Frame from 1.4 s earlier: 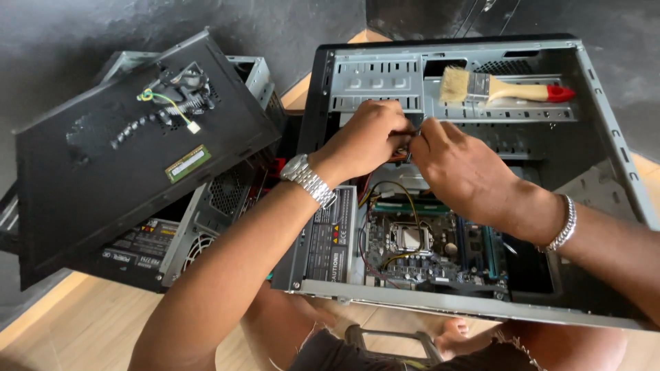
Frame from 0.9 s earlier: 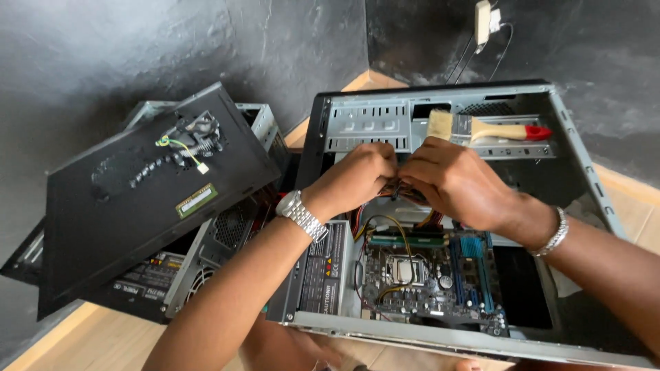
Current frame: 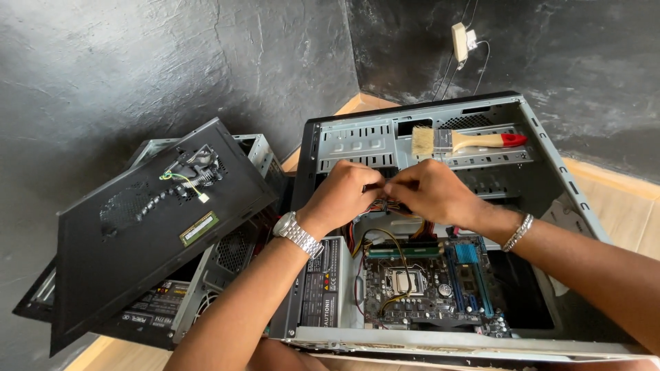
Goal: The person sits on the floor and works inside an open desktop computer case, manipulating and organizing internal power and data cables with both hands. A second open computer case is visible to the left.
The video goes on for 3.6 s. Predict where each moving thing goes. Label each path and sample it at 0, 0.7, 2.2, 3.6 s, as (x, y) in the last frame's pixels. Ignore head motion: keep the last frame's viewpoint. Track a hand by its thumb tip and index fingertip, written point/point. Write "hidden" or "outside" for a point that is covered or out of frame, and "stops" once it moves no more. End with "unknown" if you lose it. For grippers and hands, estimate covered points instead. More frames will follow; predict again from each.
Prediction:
left hand: (380, 188)/(388, 190) (390, 210)/(379, 199) (374, 192)/(372, 195) (385, 192)/(390, 187)
right hand: (391, 193)/(386, 196) (393, 187)/(386, 197) (398, 215)/(401, 217) (388, 193)/(387, 194)

